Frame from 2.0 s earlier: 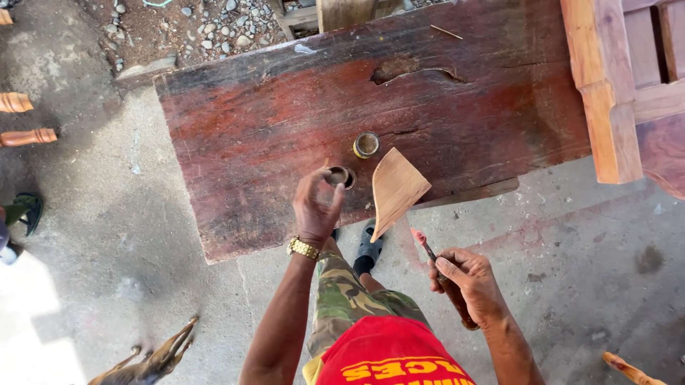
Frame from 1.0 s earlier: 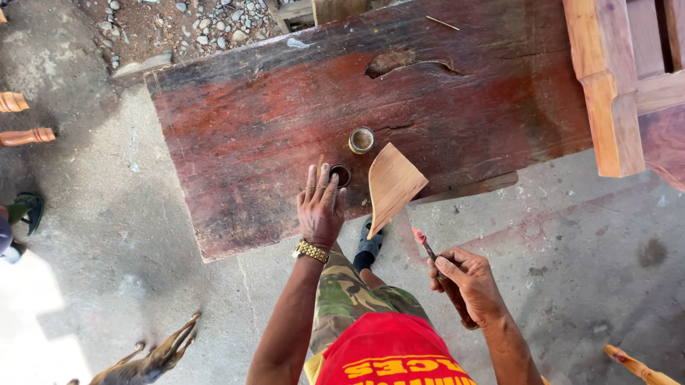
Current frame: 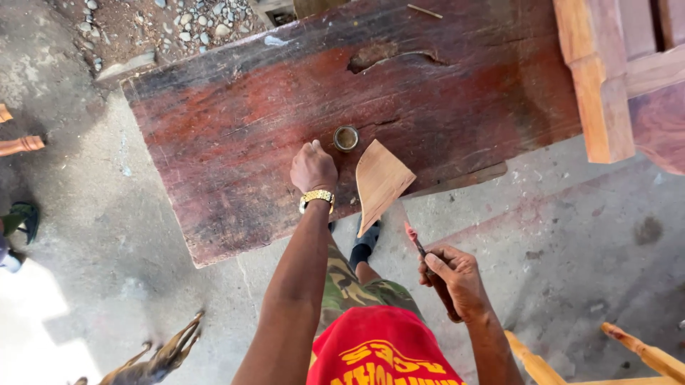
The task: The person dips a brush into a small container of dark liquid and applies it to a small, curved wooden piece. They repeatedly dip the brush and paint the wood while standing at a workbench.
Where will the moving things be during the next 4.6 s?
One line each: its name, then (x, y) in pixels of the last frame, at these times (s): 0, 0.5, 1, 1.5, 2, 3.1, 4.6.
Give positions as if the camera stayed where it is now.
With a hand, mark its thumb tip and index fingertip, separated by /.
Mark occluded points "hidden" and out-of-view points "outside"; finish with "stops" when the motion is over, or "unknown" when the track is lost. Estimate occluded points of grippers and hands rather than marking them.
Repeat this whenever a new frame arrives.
curved wooden piece: (381, 182) (381, 182) (382, 188) (384, 197) (383, 195) (380, 188) (376, 187)
wood-handled chisel: (433, 274) (437, 271) (439, 264) (432, 242) (437, 250) (425, 232) (419, 212)
left hand: (316, 139)/(317, 154) (383, 220)/(351, 201) (384, 223)/(356, 194) (384, 235)/(353, 195) (384, 230)/(356, 195) (377, 214)/(366, 195) (368, 210)/(365, 195)
right hand: (429, 257)/(423, 261) (433, 255)/(425, 254) (434, 248)/(427, 244) (417, 234)/(418, 220) (422, 243)/(424, 232) (411, 230)/(412, 213) (411, 208)/(408, 208)

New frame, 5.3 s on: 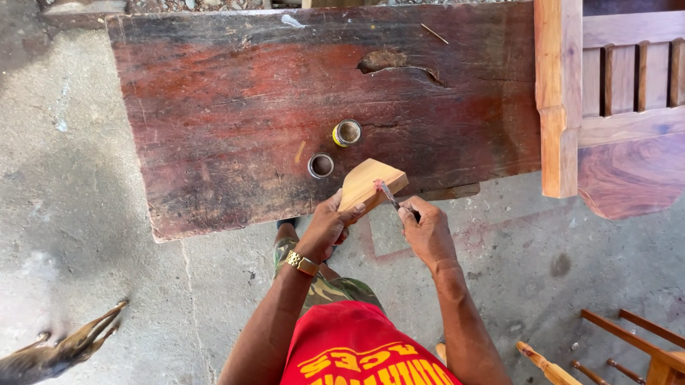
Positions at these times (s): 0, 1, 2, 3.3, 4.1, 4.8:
right hand: (399, 209)/(398, 212) (391, 210)/(393, 204) (395, 198)/(390, 200) (399, 202)/(391, 212) (391, 200)/(393, 205) (392, 198)/(387, 205)

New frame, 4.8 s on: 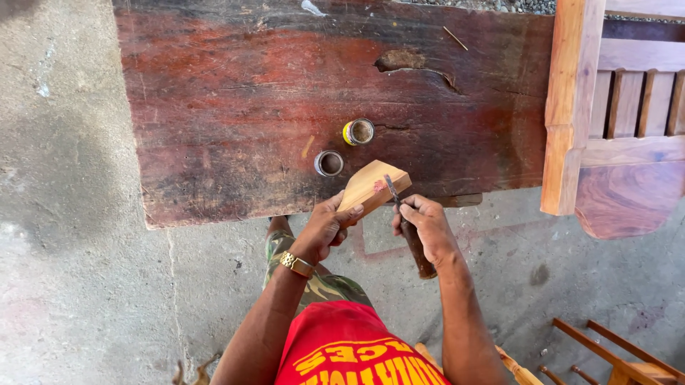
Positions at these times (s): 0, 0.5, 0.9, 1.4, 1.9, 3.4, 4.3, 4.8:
curved wooden piece: (371, 186) (371, 187) (371, 187) (371, 187) (371, 188) (390, 166) stops
wood-handled chisel: (410, 227) (414, 223) (418, 219) (423, 224) (414, 247) (416, 191) (407, 183) (401, 179)
left hand: (361, 206)/(363, 195) (360, 205)/(362, 195) (358, 205)/(361, 196) (359, 207)/(362, 197) (360, 211)/(361, 192) (370, 151)/(374, 118) stops
right hand: (402, 205)/(396, 211) (407, 201)/(407, 209) (405, 208)/(411, 205) (413, 216)/(418, 213) (408, 226)/(402, 231) (402, 178)/(406, 176) (396, 166)/(397, 171) (388, 167)/(385, 179)

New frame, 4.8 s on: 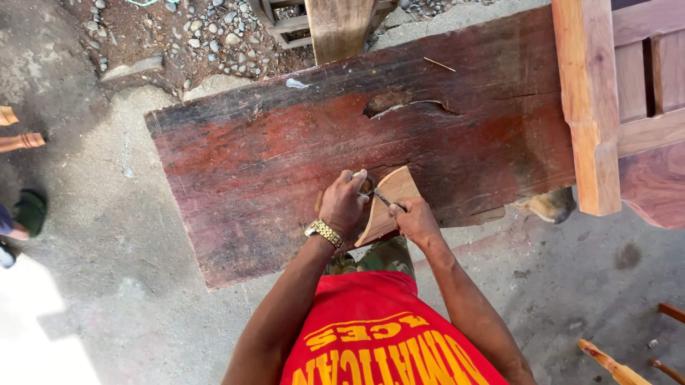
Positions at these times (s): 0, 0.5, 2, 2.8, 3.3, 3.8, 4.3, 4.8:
wood-handled chisel: (406, 215) (403, 216) (461, 272) (496, 275) (461, 265) (448, 276) (450, 269) (447, 269)
small yellow-labelled can: (364, 186) (366, 185) (372, 191) (421, 254) (420, 252) (410, 243) (409, 234) (405, 227)
left hand: (366, 199)/(365, 173) (366, 197)/(365, 175) (378, 204)/(379, 175) (433, 273)/(438, 244) (421, 268)/(434, 237) (425, 262)/(412, 229) (426, 253)/(410, 219) (419, 247)/(406, 213)
right hand: (390, 206)/(390, 217) (391, 207)/(389, 219) (456, 271)/(456, 261) (459, 271)/(456, 255) (443, 268)/(431, 261) (437, 262)/(430, 259) (436, 262)/(442, 257) (431, 263)/(436, 255)

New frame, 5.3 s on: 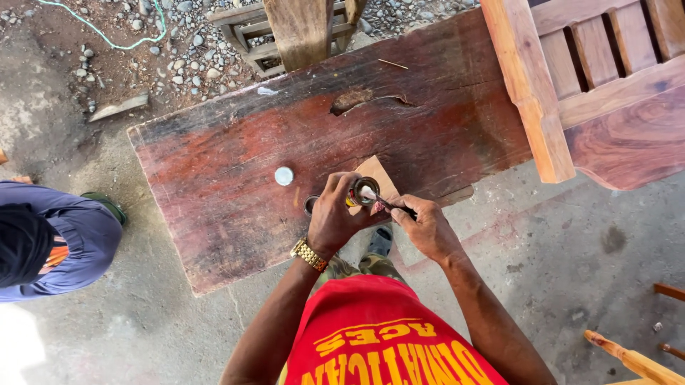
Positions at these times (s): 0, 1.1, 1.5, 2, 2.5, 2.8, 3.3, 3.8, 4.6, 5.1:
wood-handled chisel: (406, 214) (370, 202) (367, 201) (364, 195) (369, 215) (395, 242) (405, 249) (407, 250) (406, 249) (411, 243)
small yellow-labelled can: (363, 192) (335, 171) stops
round can lid with white underside: (284, 175) (284, 175) (284, 175) (288, 170) (292, 164) (322, 163) (332, 165) (335, 168) hidden hidden
left hand: (377, 207)/(359, 177) (342, 178)/(333, 158) (317, 178)/(326, 156) (295, 177)/(283, 155) (289, 152)/(291, 150) (329, 160)/(320, 155) (340, 178)/(329, 157) (347, 176)/(336, 156) (348, 144)/(332, 139) (334, 152)/(338, 150)
right hand: (392, 211)/(383, 206) (358, 189)/(356, 192) (352, 190)/(354, 189) (352, 187)/(352, 195) (360, 201)/(352, 206) (388, 228)/(379, 231) (399, 235)/(390, 237) (400, 236)/(392, 237) (399, 234)/(392, 234) (403, 229)/(395, 230)

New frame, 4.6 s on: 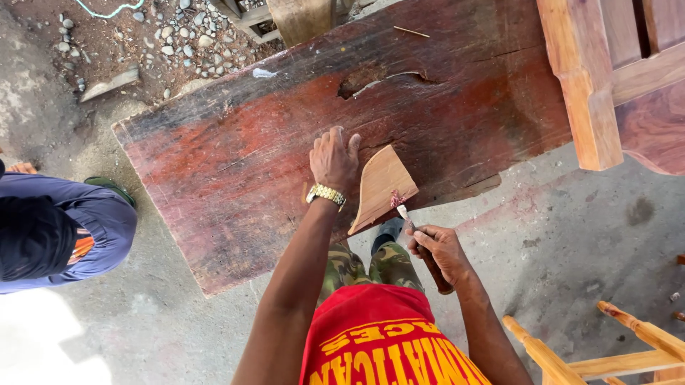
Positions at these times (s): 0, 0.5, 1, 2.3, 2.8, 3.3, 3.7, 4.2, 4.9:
curved wooden piece: (382, 186) (382, 186) (382, 186) (434, 189) (454, 199) (486, 217) (552, 250) (679, 315) outside
wood-handled chisel: (424, 250) (429, 244) (427, 237) (499, 264) (511, 284) (523, 315) (585, 345) outside outside
left hand: (358, 136)/(339, 129) (343, 144)/(347, 141) (339, 171)/(336, 169) (437, 236)/(410, 192) (446, 251)/(428, 196) (474, 266)/(463, 210) (546, 299)/(545, 247) (672, 360)/(681, 315) outside
right hand: (416, 235)/(409, 234) (420, 229)/(412, 229) (419, 226)/(413, 222) (483, 247)/(486, 240) (498, 264)/(502, 255) (509, 295)/(517, 289) (580, 335)/(590, 339) outside outside

